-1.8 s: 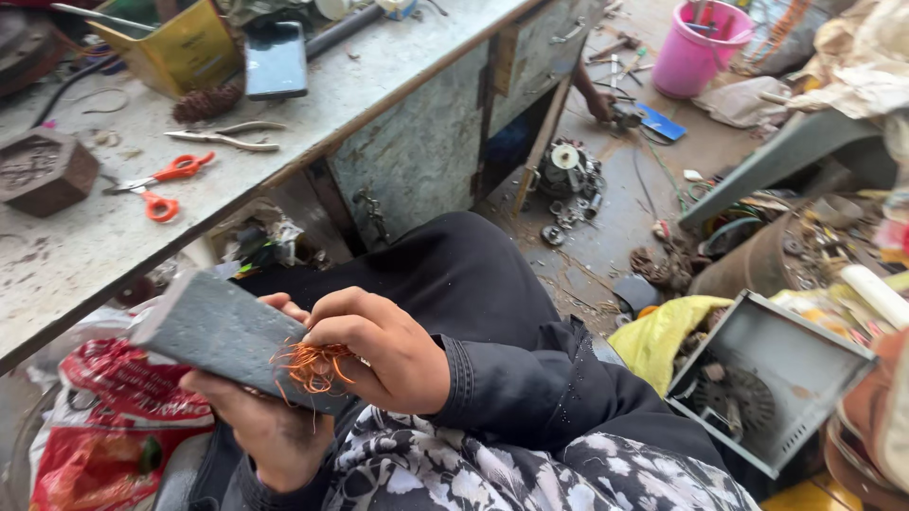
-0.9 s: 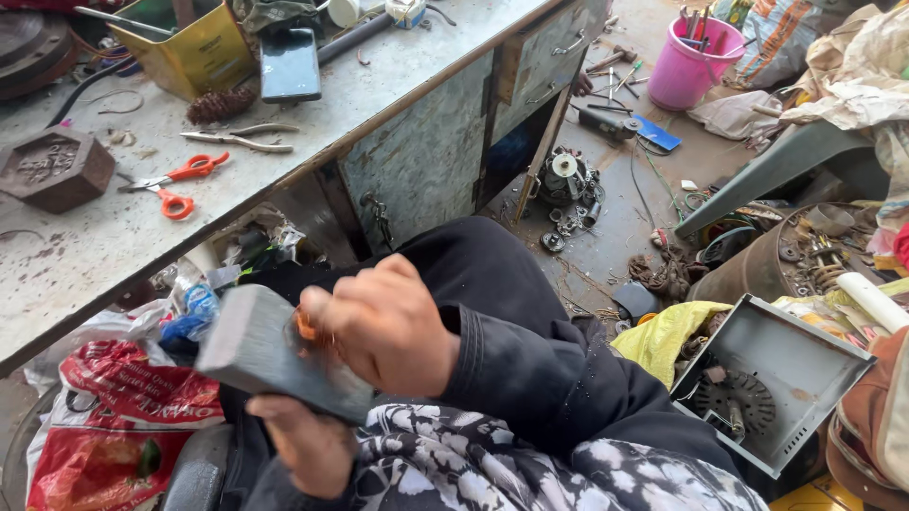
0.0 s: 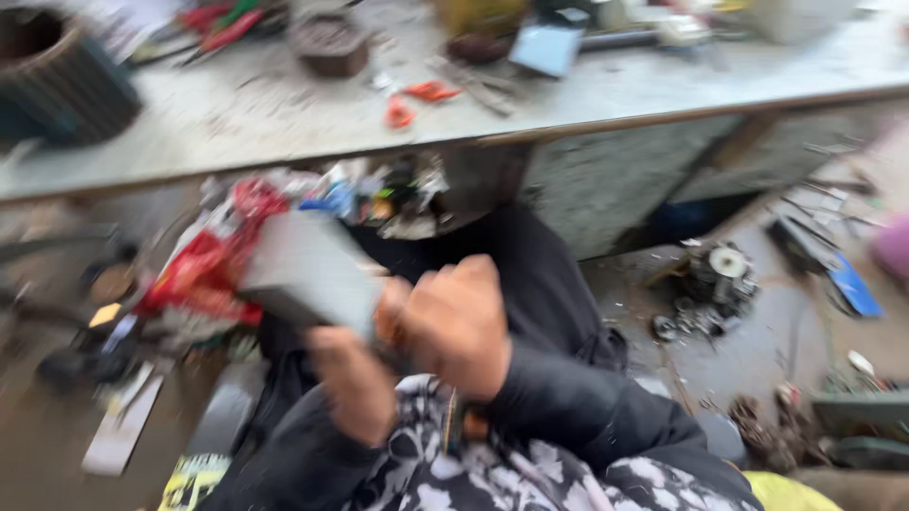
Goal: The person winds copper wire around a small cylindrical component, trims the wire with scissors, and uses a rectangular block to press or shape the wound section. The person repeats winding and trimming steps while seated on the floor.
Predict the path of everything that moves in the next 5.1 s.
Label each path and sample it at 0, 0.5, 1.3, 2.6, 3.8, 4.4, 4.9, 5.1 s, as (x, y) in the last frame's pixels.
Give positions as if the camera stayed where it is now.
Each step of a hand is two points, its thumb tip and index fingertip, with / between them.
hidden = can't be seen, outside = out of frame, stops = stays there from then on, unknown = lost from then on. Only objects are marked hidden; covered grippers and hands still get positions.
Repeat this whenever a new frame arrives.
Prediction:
gray rectangular stone block: (315, 280) (266, 313) (200, 370) (98, 472) (126, 449) (110, 455) (263, 410) (263, 400)
tangled copper wire bundle: (388, 321) (307, 299) (240, 341) (298, 333) (272, 375) (270, 359) (272, 273) (268, 270)
small cylindrical coil component on circuit board: hidden hidden hidden (343, 414) hidden (320, 400) (279, 340) (280, 372)
left hand: (368, 330)/(355, 283) (270, 364)/(267, 305) (231, 416)/(176, 362) outside/(197, 403) (265, 408)/(202, 395) (231, 411)/(183, 401) (284, 388)/(220, 394) (297, 397)/(220, 373)
right hand: (400, 308)/(388, 285) (319, 309)/(302, 295) (226, 329)/(203, 326) (271, 324)/(263, 347) (278, 367)/(269, 344) (277, 391)/(238, 359) (265, 273)/(250, 263) (265, 257)/(252, 259)

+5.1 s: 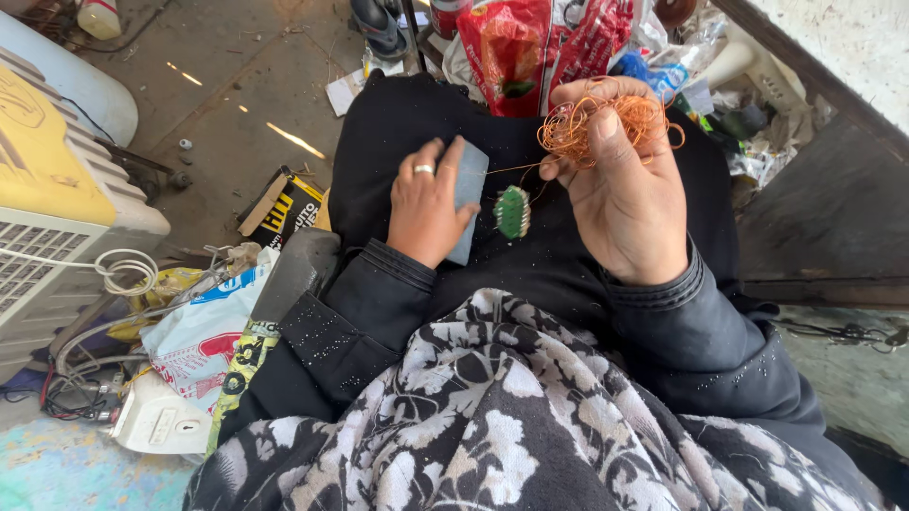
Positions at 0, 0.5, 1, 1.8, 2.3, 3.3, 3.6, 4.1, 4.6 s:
gray rectangular stone block: (467, 199) (462, 157) stops
tangled copper wire bundle: (599, 128) (666, 113) (806, 124) (616, 221) (616, 286) (620, 287) (621, 262) (605, 259) (584, 303)
small cylindrical coil component on circuit board: (513, 212) (511, 212) (516, 207) (492, 178) (487, 194) (501, 240) (492, 233) (476, 235) (468, 226)
left hand: (476, 213)/(459, 143) (519, 219)/(522, 182) (532, 261)/(523, 179) (495, 205)/(488, 142) (504, 219)/(481, 167) (510, 252)/(525, 214) (508, 244)/(511, 208) (488, 235)/(487, 206) (480, 220)/(470, 191)
right hand: (612, 116)/(599, 104) (727, 95)/(672, 102) (834, 79)/(823, 79) (566, 219)/(566, 209) (566, 282)/(556, 275) (578, 308)/(568, 311) (579, 278)/(570, 270) (559, 273)/(550, 263) (531, 317)/(517, 301)

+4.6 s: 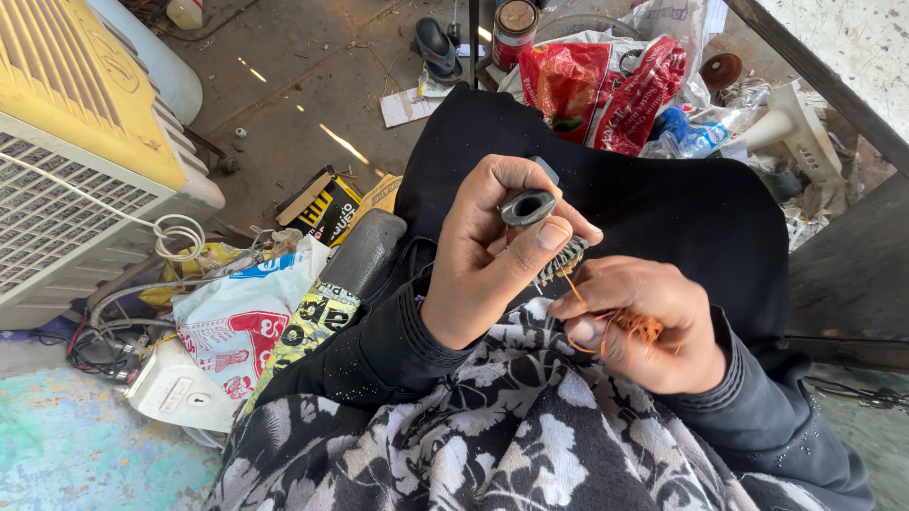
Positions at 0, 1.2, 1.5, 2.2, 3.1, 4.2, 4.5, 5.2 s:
tangled copper wire bundle: (636, 328) (597, 325) (590, 329) (606, 286) (570, 358) (576, 327) (602, 331) (534, 369)
small cylindrical coil component on circuit board: (541, 233) (520, 215) (508, 210) (517, 206) (544, 237) (512, 196) (535, 208) (518, 218)
left hand: (556, 228)/(547, 202) (503, 192)/(524, 174) (481, 181)/(511, 170) (480, 180)/(541, 143) (517, 186)/(598, 200) (480, 158)/(517, 142) (508, 180)/(538, 160) (505, 181)/(531, 151)
right hand: (580, 333)/(569, 316) (571, 310)/(538, 293) (556, 310)/(534, 295) (706, 285)/(543, 207) (562, 306)/(574, 288) (555, 270)/(567, 246) (622, 271)/(608, 280) (512, 327)/(521, 322)

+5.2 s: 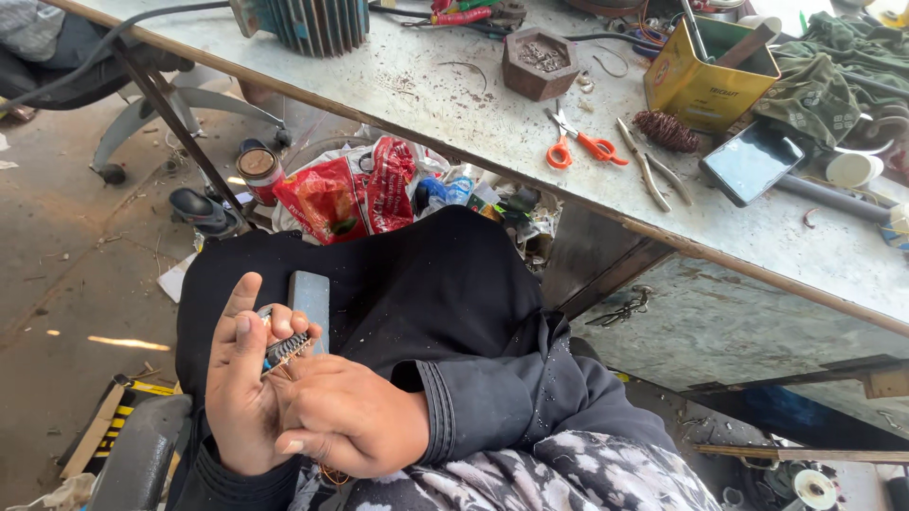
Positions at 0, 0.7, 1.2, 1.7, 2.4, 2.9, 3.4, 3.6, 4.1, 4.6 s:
tangled copper wire bundle: (334, 473) (357, 359) (363, 372) (381, 418) (408, 355) (339, 337) (327, 295) (341, 282) (340, 315) (352, 370)
small cylindrical coil component on circuit board: (280, 341) (246, 332) (209, 356) (261, 328) (294, 310) (154, 343) (125, 402) (167, 390) (178, 364) (216, 326)
orange-handled scissors: (574, 139) (563, 123) hidden hidden (560, 169) (347, 409) (292, 387) (291, 383) (299, 376) (334, 329)
left hand: (246, 317)/(263, 279) (203, 316)/(224, 282) (175, 341)/(214, 304) (213, 294)/(273, 284) (288, 297)/(302, 251) (127, 335)/(127, 301) (92, 414)/(108, 358) (146, 400)/(160, 351) (170, 364)/(178, 321) (159, 300)/(203, 289)
right hand: (290, 448)/(305, 436) (552, 133)/(566, 114) unknown

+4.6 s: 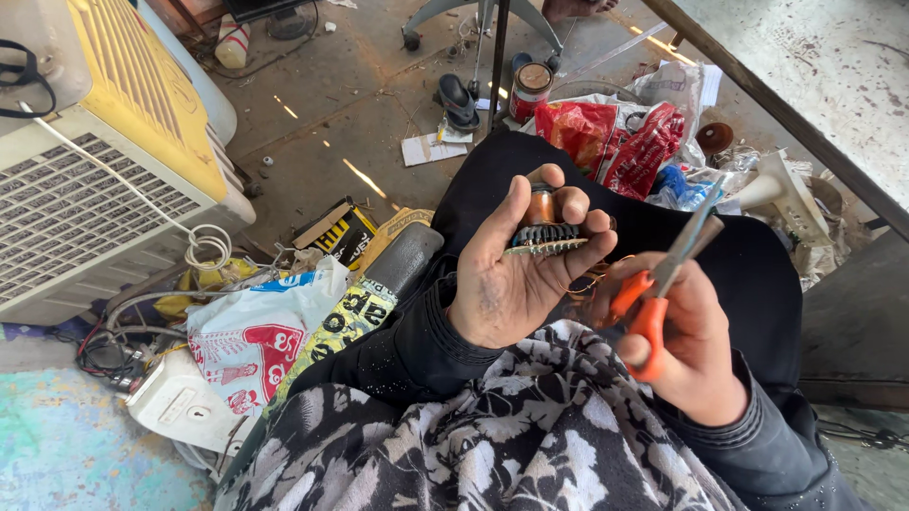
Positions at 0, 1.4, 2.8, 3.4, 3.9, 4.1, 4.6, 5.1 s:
tangled copper wire bundle: (585, 288) (585, 288) (585, 288) (585, 288) (585, 288) (585, 288) (679, 380) (644, 360)
small cylindrical coil component on circuit board: (541, 223) (535, 257) (555, 271) (498, 238) (635, 262) (615, 253) (646, 307) (632, 306)
orange-handled scissors: (658, 288) (600, 291) outside outside hidden hidden hidden hidden
left hand: (513, 179)/(555, 188) (523, 241)/(556, 232) (544, 238)/(554, 255) (503, 203)/(510, 213) (624, 224)/(653, 239) (597, 209)/(628, 224) (684, 332)/(685, 299) (700, 321)/(696, 306)
right hand: (624, 348)/(621, 272) (589, 312)/(609, 248) (867, 191)/outside outside unknown

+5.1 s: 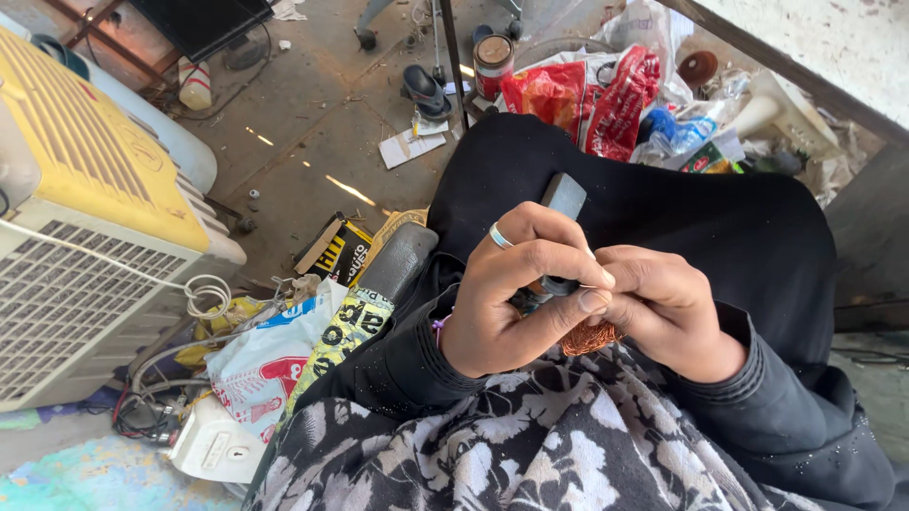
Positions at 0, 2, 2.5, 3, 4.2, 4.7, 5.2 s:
tangled copper wire bundle: (588, 336) (572, 368) (579, 365) (589, 315) hidden hidden hidden
small cylindrical coil component on circuit board: (533, 294) (565, 295) (552, 299) (522, 291) hidden hidden hidden
orange-handled scissors: hidden outside (861, 119) (625, 279) (553, 281) (568, 264) (601, 269)
left hand: (603, 297)/(596, 282) (601, 316)/(606, 307) (595, 316)/(592, 306) (568, 291)/(561, 274) (581, 223)/(552, 216) unknown
right hand: (591, 308)/(585, 290) outside (862, 153)/(876, 107) (635, 317)/(638, 233) (548, 324)/(562, 245) (552, 309)/(573, 239) (598, 314)/(629, 246)

